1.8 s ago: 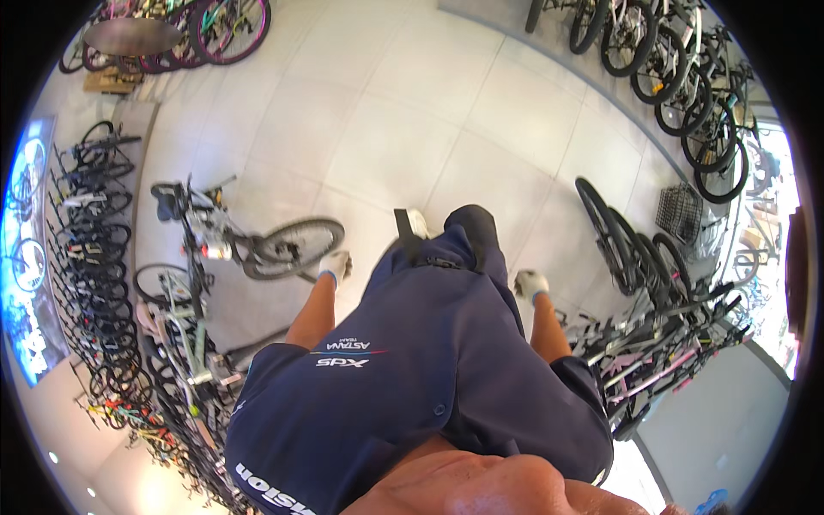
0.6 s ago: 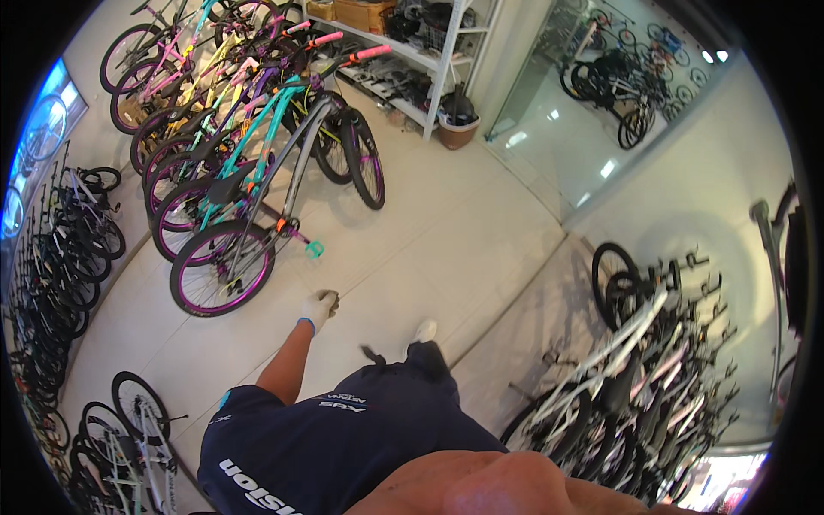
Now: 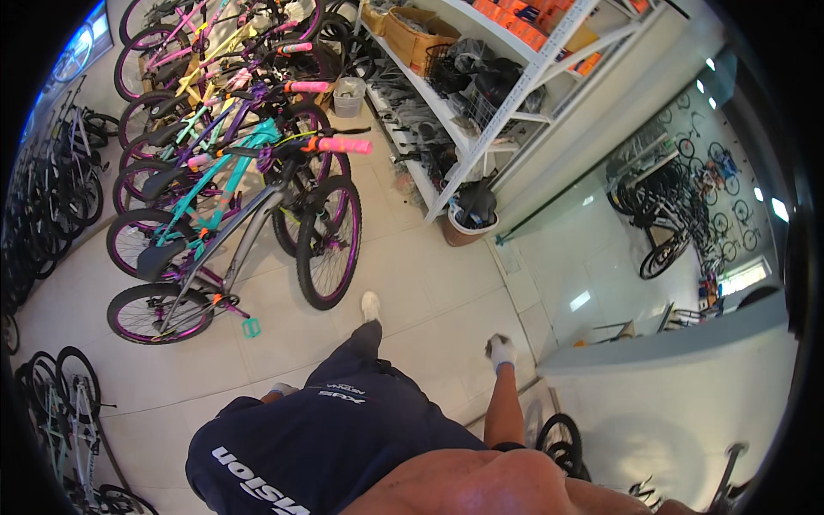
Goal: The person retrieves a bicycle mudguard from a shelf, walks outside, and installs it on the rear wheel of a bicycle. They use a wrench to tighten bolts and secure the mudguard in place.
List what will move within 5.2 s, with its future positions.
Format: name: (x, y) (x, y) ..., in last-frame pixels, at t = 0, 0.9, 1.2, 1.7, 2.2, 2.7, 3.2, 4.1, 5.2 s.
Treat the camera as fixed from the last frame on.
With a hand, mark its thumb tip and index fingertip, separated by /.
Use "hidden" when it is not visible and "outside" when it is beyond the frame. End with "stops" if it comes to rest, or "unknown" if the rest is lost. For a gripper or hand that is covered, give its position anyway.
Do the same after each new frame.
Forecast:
black bicycle mudguard: hidden hidden hidden hidden hidden hidden hidden (382, 62) (515, 177)
left hand: (296, 390)/(294, 396) (350, 236)/(352, 242) (351, 112)/(353, 117) (414, 13)/(414, 13) (422, 22)/(424, 23) (421, 12)/(424, 12) (412, 7)/(413, 8) (364, 21)/(365, 26) (413, 159)/(414, 161)
right hand: (494, 336)/(492, 335) (419, 98)/(419, 101) (421, 57)/(421, 58) (421, 39)/(424, 41) (420, 41)/(423, 43) (421, 40)/(422, 42) (419, 42)/(422, 44) (423, 36)/(433, 37) (514, 176)/(519, 178)

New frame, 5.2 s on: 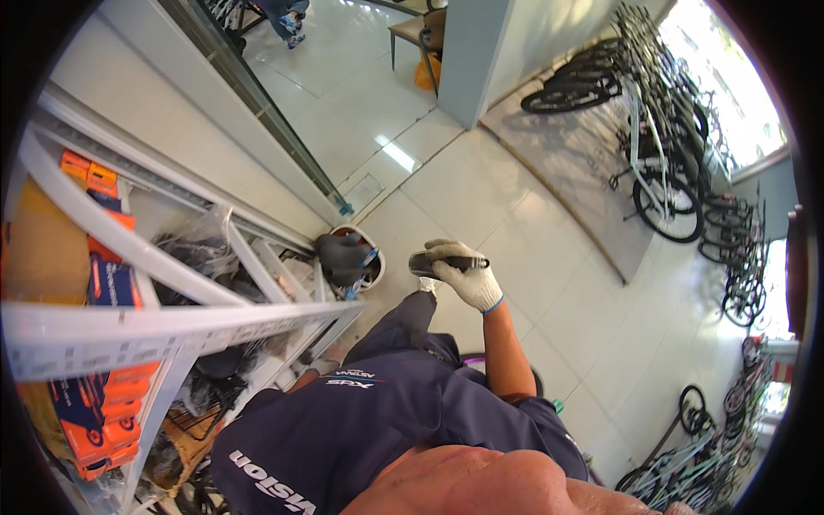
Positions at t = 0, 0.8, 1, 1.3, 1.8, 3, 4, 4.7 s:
black bicycle mudguard: (438, 264) (483, 87) (428, 54) (365, 28) outside outside outside outside
left hand: (338, 367)/(336, 363) (401, 106)/(404, 111) (407, 48)/(409, 53) (360, 23)/(364, 30) outside outside outside outside
right hand: (440, 267)/(433, 256) (479, 87)/(477, 96) (428, 54)/(430, 62) (369, 26)/(372, 30) outside outside outside outside

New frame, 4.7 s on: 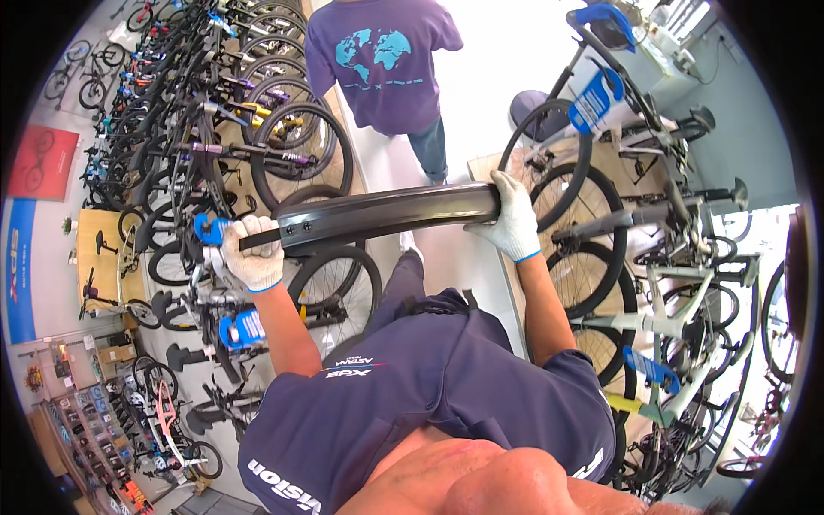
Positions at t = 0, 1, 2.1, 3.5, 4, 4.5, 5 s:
black bicycle mudguard: (384, 214) outside outside outside (689, 11) (721, 58) (745, 97)
left hand: (229, 222)/(244, 248) outside outside unknown
right hand: (472, 223)/(494, 172) (451, 2)/outside outside outside (686, 18)/(692, 21) (716, 53)/(722, 62) (740, 94)/(743, 102)

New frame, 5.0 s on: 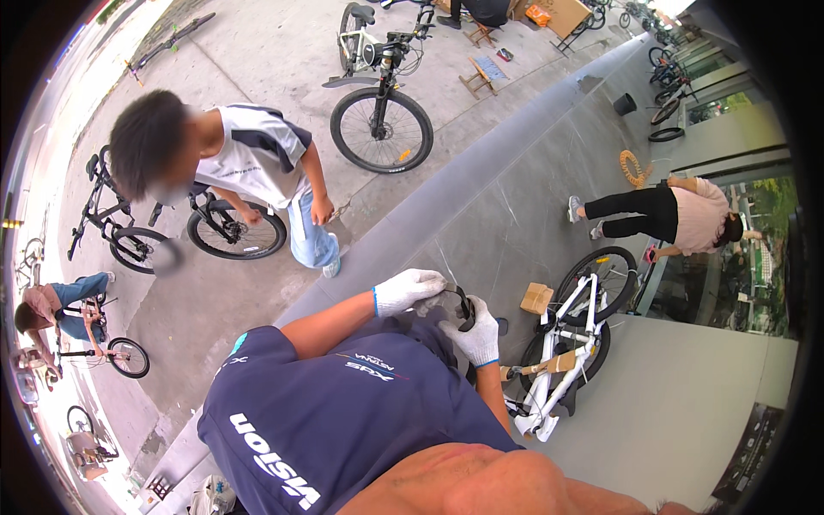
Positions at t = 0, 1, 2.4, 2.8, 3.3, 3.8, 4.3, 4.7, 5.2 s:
black bicycle mudguard: (463, 309) (495, 80) (434, 26) (420, 34) (418, 33) (415, 26) (425, 38) stops
wooden folding stool with blue seat: (485, 75) (485, 75) (484, 55) (483, 59) (465, 74) (444, 78) (460, 70) (472, 64) (472, 64)
left hand: (444, 282)/(439, 298) (489, 82)/(493, 81) (436, 29)/(435, 27) (424, 35)/(425, 36) (425, 34)/(421, 34) (417, 22)/(414, 28) (411, 24)/(415, 30) (415, 21)/(418, 27) (419, 19)/(422, 23)
right hand: (445, 321)/(467, 300) (531, 170)/(539, 179) (486, 63)/(487, 65) (489, 68)/(488, 70) (475, 72)/(477, 75) (464, 76)/(465, 79) (479, 65)/(480, 66) (479, 51)/(481, 52) (481, 54)/(484, 56)

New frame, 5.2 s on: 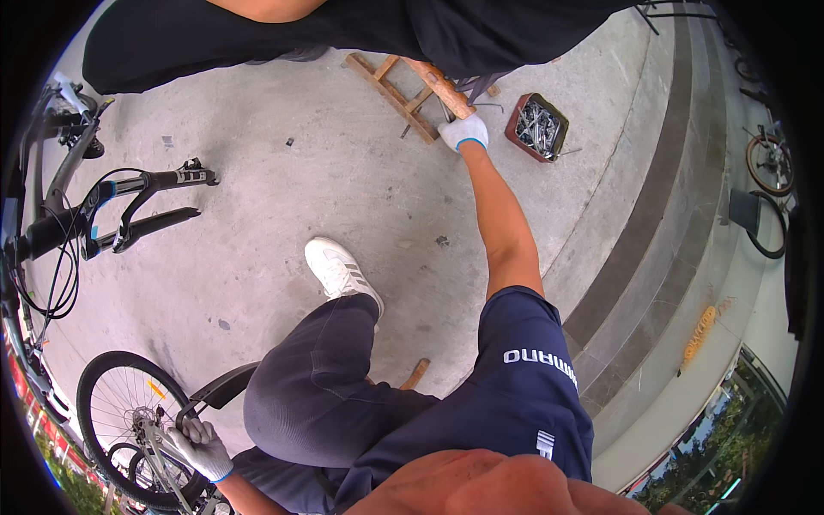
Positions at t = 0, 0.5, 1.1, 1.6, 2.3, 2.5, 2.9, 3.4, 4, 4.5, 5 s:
black bicycle mudguard: (221, 388) (223, 388) (220, 391) (232, 447) outside outside outside (171, 480) (162, 428) (207, 377) (215, 452)
wooden folding stool with blue seat: (409, 377) (409, 377) (409, 377) (409, 377) (409, 377) (409, 377) (409, 377) (348, 383) (289, 437) (278, 480) (278, 480)
metal wrench and hex keys: hidden (527, 125) (571, 157) (444, 205) (187, 499) (210, 477) (219, 461) (200, 456) (186, 385) (258, 355) (194, 415)
left hand: (167, 429)/(186, 437) (166, 427)/(184, 436) (162, 433)/(182, 441) (213, 493)/(226, 489) outside/(253, 514) (252, 509)/(245, 499) (250, 470)/(240, 468) (387, 386)/(395, 376) (277, 416)/(279, 405) (250, 468)/(242, 461) (228, 480)/(225, 474)
right hand: (445, 125)/(457, 120) (520, 127)/(530, 125) (558, 154)/(561, 157) (442, 215)/(438, 198) (187, 509)/(186, 494) (213, 493)/(210, 471) (207, 471)/(209, 467) (202, 462)/(201, 456) (176, 394)/(179, 388) (245, 361)/(248, 356) (196, 421)/(198, 416)

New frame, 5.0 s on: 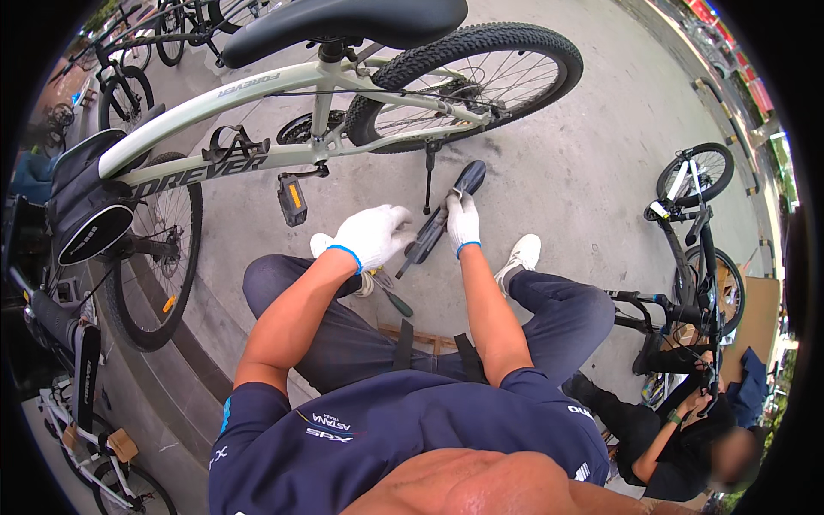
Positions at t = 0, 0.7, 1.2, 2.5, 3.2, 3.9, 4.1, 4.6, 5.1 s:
metal wrench and hex keys: (457, 197) (467, 177) (437, 176) (412, 97) (405, 96) (390, 100) (392, 103) (384, 109) (388, 112)
left hand: (410, 236)/(404, 222) (453, 229)/(459, 230) (433, 183)/(438, 174) (359, 84)/(366, 94) (367, 87)/(365, 98) (355, 87)/(356, 96) (351, 85)/(355, 95) (352, 84)/(355, 96) (351, 83)/(359, 85)
right hand: (451, 195)/(448, 195) (464, 185)/(465, 179) (443, 192)/(441, 181) (397, 69)/(394, 80) (382, 67)/(379, 76) (378, 70)/(372, 81) (378, 72)/(386, 79) (382, 88)/(382, 84) (406, 124)/(412, 120)

